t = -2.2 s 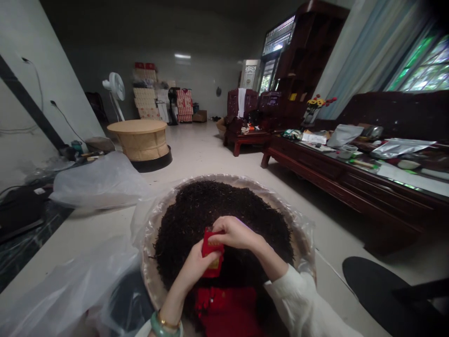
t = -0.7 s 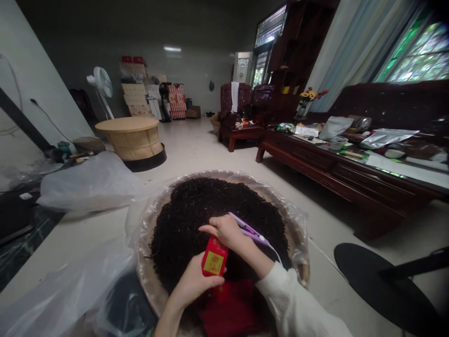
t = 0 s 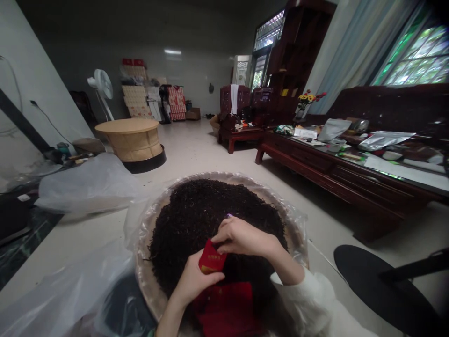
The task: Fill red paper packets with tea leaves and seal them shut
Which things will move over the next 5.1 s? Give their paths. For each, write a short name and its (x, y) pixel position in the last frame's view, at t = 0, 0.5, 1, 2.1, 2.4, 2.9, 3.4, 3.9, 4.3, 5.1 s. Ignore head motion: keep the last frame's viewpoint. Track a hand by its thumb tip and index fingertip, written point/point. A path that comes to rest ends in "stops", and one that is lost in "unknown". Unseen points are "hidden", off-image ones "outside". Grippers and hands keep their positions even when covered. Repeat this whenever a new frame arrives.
red paper tea packet with gold label: (212, 259) (212, 263) (206, 256) (214, 283) (214, 276) (206, 264) (213, 270) (213, 271) (213, 268) (210, 262)
purple corded heat sealer: (229, 216) (229, 216) (229, 216) (229, 216) (229, 216) (235, 222) (208, 240) (205, 239) (206, 236) (209, 225)
left hand: (223, 276)/(218, 259) (219, 279)/(218, 263) (216, 269)/(212, 261) (228, 264)/(220, 254) (227, 260)/(221, 256) (215, 250)/(214, 245) (227, 254)/(223, 249) (227, 255)/(223, 251) (221, 250)/(224, 248) (195, 236)/(221, 246)
right hand: (217, 249)/(211, 254) (219, 254)/(216, 258) (214, 228)/(208, 227) (190, 253)/(206, 247) (198, 238)/(209, 237) (228, 227)/(230, 216) (198, 255)/(203, 244) (196, 248)/(206, 246) (198, 243)/(206, 243) (202, 230)/(204, 230)

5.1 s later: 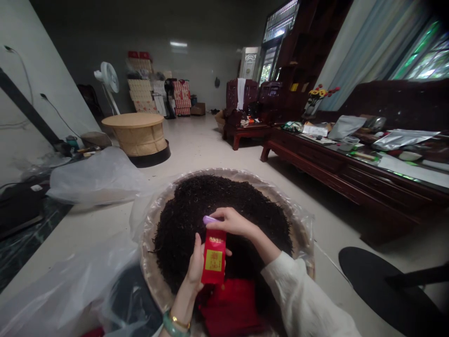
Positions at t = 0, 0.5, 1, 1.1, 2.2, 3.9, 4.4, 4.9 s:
purple corded heat sealer: (214, 221) (214, 227) (214, 227) (215, 227) (228, 214) (244, 225) stops
left hand: (200, 231)/(225, 242) (201, 231)/(227, 246) (201, 232)/(227, 250) (202, 232)/(226, 246) (198, 232)/(224, 242) (226, 263)/(231, 270) (231, 289)/(235, 287) (218, 267)/(222, 271)
right hand: (207, 225)/(208, 226) (206, 232)/(213, 235) (206, 232)/(215, 236) (207, 231)/(215, 236) (221, 216)/(221, 207) (192, 244)/(183, 225) (230, 254)/(225, 252) (239, 254)/(231, 242)

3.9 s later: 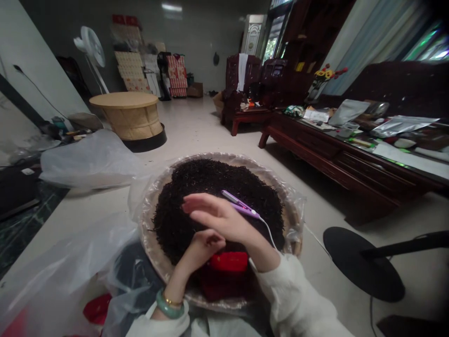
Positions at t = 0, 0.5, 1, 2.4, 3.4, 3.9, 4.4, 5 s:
red paper tea packet with gold label: hidden hidden (223, 232) (208, 247) (210, 243) (205, 243) (204, 229) (200, 230)
left hand: (221, 239)/(225, 245) (225, 261)/(229, 259) (213, 242)/(217, 245) (211, 233)/(212, 233) (206, 247)/(212, 231) (203, 247)/(203, 233) (205, 232)/(203, 217) (203, 232)/(201, 220)
right hand: (188, 220)/(180, 203) (225, 231)/(220, 229) (234, 230)/(226, 220) (219, 237)/(216, 242) (211, 240)/(210, 255) (204, 247)/(207, 259) (206, 224)/(210, 237) (205, 222)/(207, 237)

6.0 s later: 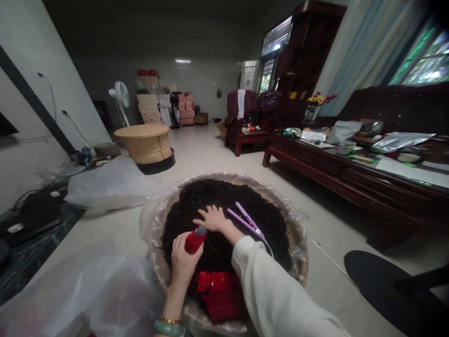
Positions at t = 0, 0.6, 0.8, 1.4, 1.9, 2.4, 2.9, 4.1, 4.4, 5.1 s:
red paper tea packet with gold label: (195, 241) (193, 241) (195, 238) (202, 235) (208, 230) (208, 229) (206, 230) (200, 231) (204, 229) (209, 229)
handful of dark tea leaves: hidden hidden (214, 227) (222, 219) (218, 217) (214, 216) hidden hidden hidden hidden
left hand: (199, 241)/(193, 234) (198, 241)/(192, 235) (199, 240)/(193, 232) (205, 236)/(201, 228) (210, 232)/(206, 224) (211, 231)/(206, 222) (210, 232)/(203, 221) (205, 233)/(196, 222) (208, 233)/(200, 220) (215, 233)/(201, 218)
right hand: (194, 220)/(199, 210) (210, 226)/(211, 220) (212, 226)/(208, 222) (230, 201)/(221, 206) (229, 198)/(213, 204) (231, 196)/(215, 198) (216, 224)/(209, 221) (223, 236)/(216, 230) (222, 220)/(216, 215) (213, 219)/(213, 223)

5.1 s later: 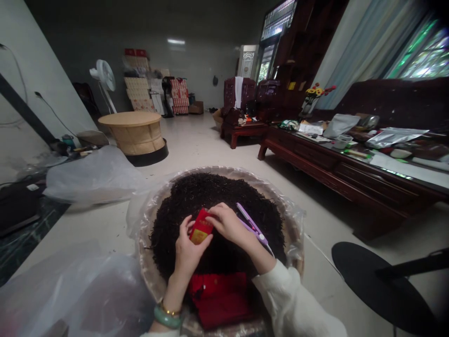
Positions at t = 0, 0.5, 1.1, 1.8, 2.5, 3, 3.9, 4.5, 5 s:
red paper tea packet with gold label: (201, 229) (206, 240) (207, 240) (206, 239) (211, 252) (204, 241) (208, 247) (208, 251) (207, 253)
purple corded heat sealer: (252, 225) (252, 225) (252, 225) (252, 225) (252, 225) (236, 218) (219, 225) (210, 227) (211, 226)
left hand: (208, 234)/(193, 217) (214, 241)/(211, 230) (202, 223)/(214, 229) (205, 234)/(211, 229) (221, 249)/(218, 239) (214, 230)/(210, 227) (219, 237)/(218, 233) (219, 239)/(218, 235) (205, 223)/(207, 219)
right hand: (206, 219)/(205, 223) (209, 229)/(210, 232) (212, 234)/(217, 230) (206, 225)/(207, 223) (192, 232)/(208, 231) (229, 219)/(236, 203) (215, 232)/(211, 217) (208, 228)/(203, 226) (207, 228)/(203, 224)

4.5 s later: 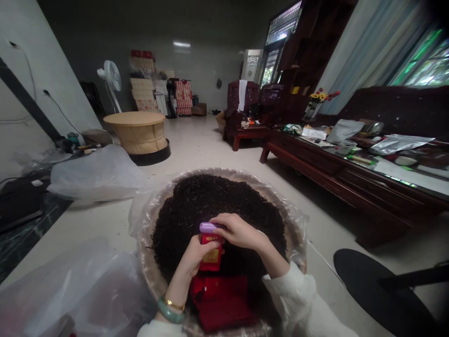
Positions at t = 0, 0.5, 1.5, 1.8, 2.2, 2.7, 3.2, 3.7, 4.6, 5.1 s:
red paper tea packet with gold label: (210, 253) (210, 254) (209, 255) (209, 255) (210, 255) (210, 255) (211, 247) (212, 246) (211, 253) (82, 321)
purple corded heat sealer: (214, 228) (216, 227) (216, 228) (216, 228) (216, 228) (216, 228) (218, 221) (229, 210) (245, 222) (245, 222)
left hand: (222, 241)/(221, 237) (209, 224)/(210, 220) (208, 225)/(210, 221) (208, 225)/(209, 222) (208, 225)/(210, 222) (208, 225)/(210, 222) (216, 236)/(213, 227) (217, 237)/(214, 231) (209, 232)/(212, 234) unknown
right hand: (212, 230)/(206, 227) (210, 229)/(206, 225) (213, 231)/(211, 228) (212, 231)/(210, 229) (213, 231)/(211, 229) (213, 232)/(210, 228) (216, 223)/(213, 219) (224, 214)/(223, 210) (217, 225)/(217, 230) (189, 246)/(182, 249)

